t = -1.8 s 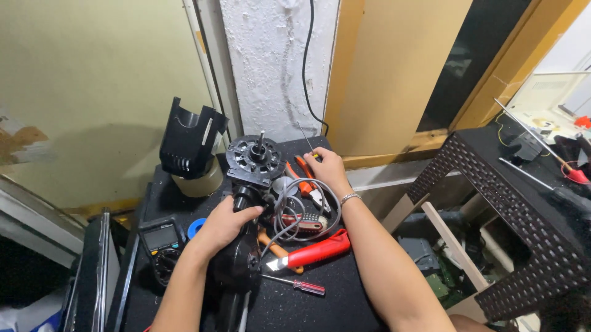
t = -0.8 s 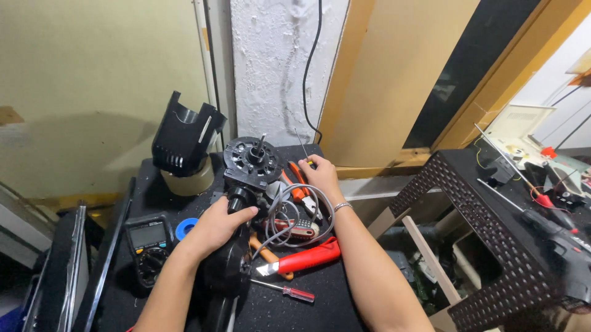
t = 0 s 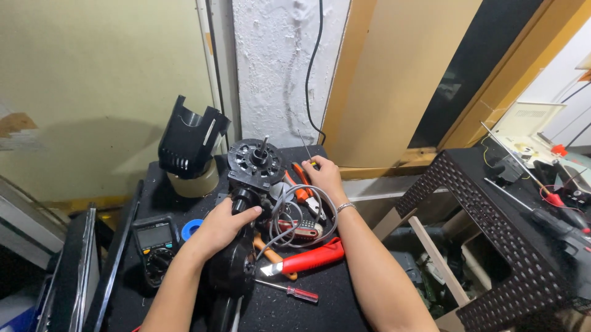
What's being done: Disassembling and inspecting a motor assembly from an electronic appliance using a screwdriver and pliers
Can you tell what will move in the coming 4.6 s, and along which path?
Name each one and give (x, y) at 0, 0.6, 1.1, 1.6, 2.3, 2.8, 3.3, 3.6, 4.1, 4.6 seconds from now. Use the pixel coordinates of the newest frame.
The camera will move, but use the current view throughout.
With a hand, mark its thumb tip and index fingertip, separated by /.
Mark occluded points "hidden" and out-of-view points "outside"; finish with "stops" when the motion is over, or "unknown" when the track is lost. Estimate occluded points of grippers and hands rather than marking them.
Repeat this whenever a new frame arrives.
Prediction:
yellow and black screwdriver: (314, 163) (314, 164) (317, 162) (329, 150) (351, 67) (309, 111) (303, 117) (300, 116) (313, 122) (304, 123)
left hand: (269, 203)/(248, 212) (267, 206)/(248, 212) (266, 206)/(249, 209) (265, 208)/(249, 208) (264, 208)/(249, 209) (265, 207)/(250, 206) (261, 209)/(246, 209) (262, 206)/(249, 204) (257, 217)/(245, 213) (261, 214)/(248, 208)
right hand: (303, 162)/(305, 163) (303, 162)/(305, 163) (306, 162)/(314, 159) (327, 163)/(329, 142) (351, 80)/(368, 73) (309, 99)/(315, 83) (302, 108)/(306, 94) (292, 101)/(296, 99) (311, 110)/(321, 117) (298, 113)/(303, 117)

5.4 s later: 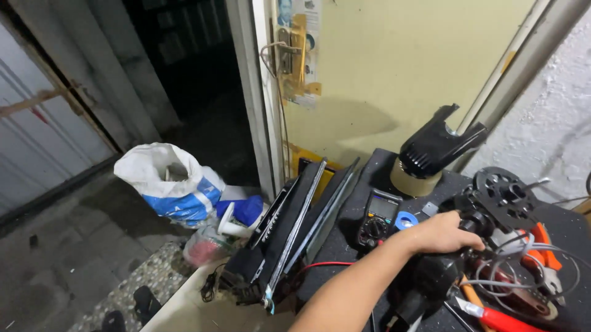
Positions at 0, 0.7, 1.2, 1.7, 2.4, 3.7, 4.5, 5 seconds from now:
yellow and black screwdriver: (588, 187) outside outside outside outside outside (586, 168) (576, 144)
black fan motor assembly: (473, 224) (465, 224) (464, 223) (464, 223) (462, 227) (461, 233) (461, 231) (452, 226)
left hand: (484, 246)/(470, 240) (473, 244)/(469, 227) (473, 248)/(474, 233) (473, 248)/(474, 234) (469, 250)/(470, 237) (538, 228)/(511, 176) (520, 225)/(505, 180) (497, 212)/(478, 162)
right hand: (522, 126)/(553, 151) outside outside outside outside (589, 167)/outside (563, 140)/outside outside

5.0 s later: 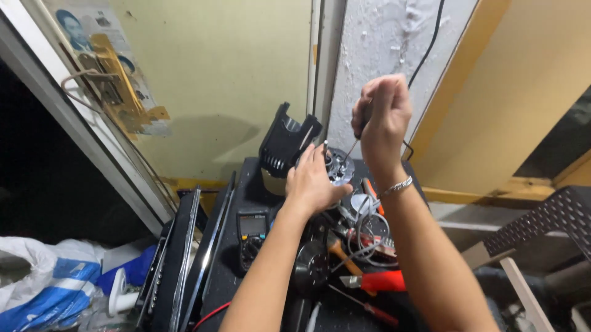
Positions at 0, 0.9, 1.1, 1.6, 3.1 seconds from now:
left hand: (347, 189)/(323, 149) (358, 194)/(341, 159) (359, 197)/(342, 157) (357, 196)/(332, 150) (355, 197)/(335, 161)
right hand: (394, 77)/(369, 94) (388, 95)/(368, 95) (379, 96)/(360, 97) (367, 99)/(354, 104) (388, 88)/(361, 91)

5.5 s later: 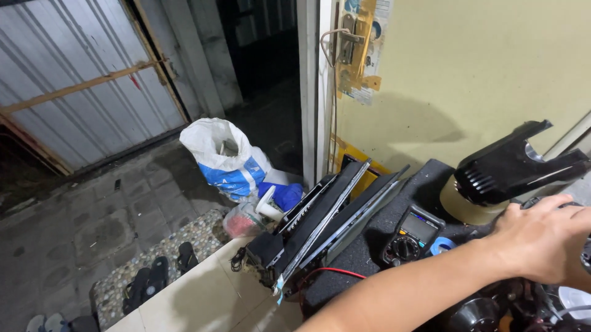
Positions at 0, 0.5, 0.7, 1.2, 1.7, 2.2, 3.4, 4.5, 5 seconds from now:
black fan motor assembly: (531, 290) (531, 290) (532, 292) (514, 286) (523, 283) (528, 284) (514, 283) (525, 278) (514, 274)
left hand: outside outside outside outside outside outside outside (583, 240)/outside (576, 236)/outside

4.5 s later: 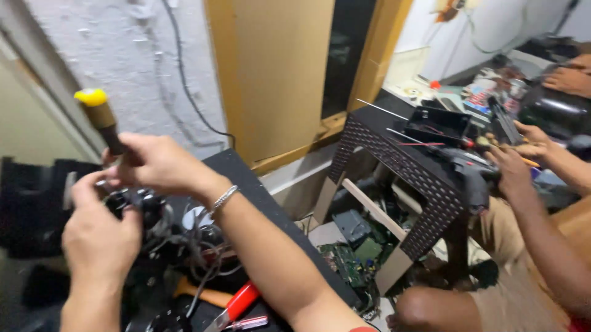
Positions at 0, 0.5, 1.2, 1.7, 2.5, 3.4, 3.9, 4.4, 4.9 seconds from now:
yellow and black screwdriver: (107, 131) (186, 60) (128, 180) (125, 187) (119, 192) (121, 194) (127, 192) (129, 191) (134, 192)
left hand: (129, 206)/(104, 179) (126, 206)/(106, 185) (117, 220)/(108, 196) (100, 235)/(100, 206) (96, 229)/(99, 223) (114, 224)/(107, 229) (113, 227)/(110, 230) (120, 222)/(109, 227) (120, 221)/(113, 224)
right hand: (107, 173)/(112, 163) (162, 87)/(151, 105) (138, 205)/(145, 196) (138, 203)/(147, 199) (134, 209)/(143, 198) (135, 206)/(137, 196) (139, 208)/(143, 194) (136, 206)/(146, 191) (149, 204)/(153, 197)

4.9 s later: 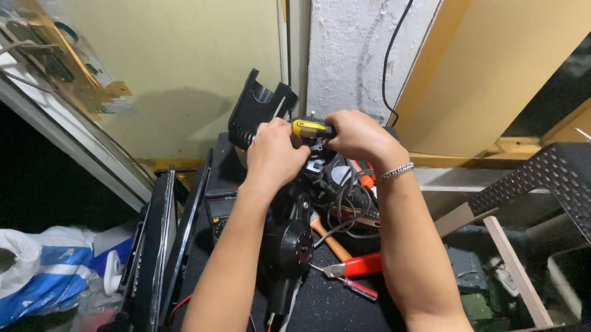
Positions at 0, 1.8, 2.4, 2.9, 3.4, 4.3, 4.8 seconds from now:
black fan motor assembly: (299, 189) (291, 165) (291, 170) (285, 170) (288, 169) stops
left hand: (303, 148)/(297, 148) (278, 148)/(272, 150) (278, 144)/(273, 147) (267, 148)/(267, 144) (275, 145)/(268, 144) (278, 145)/(270, 141) (276, 145)/(273, 130)

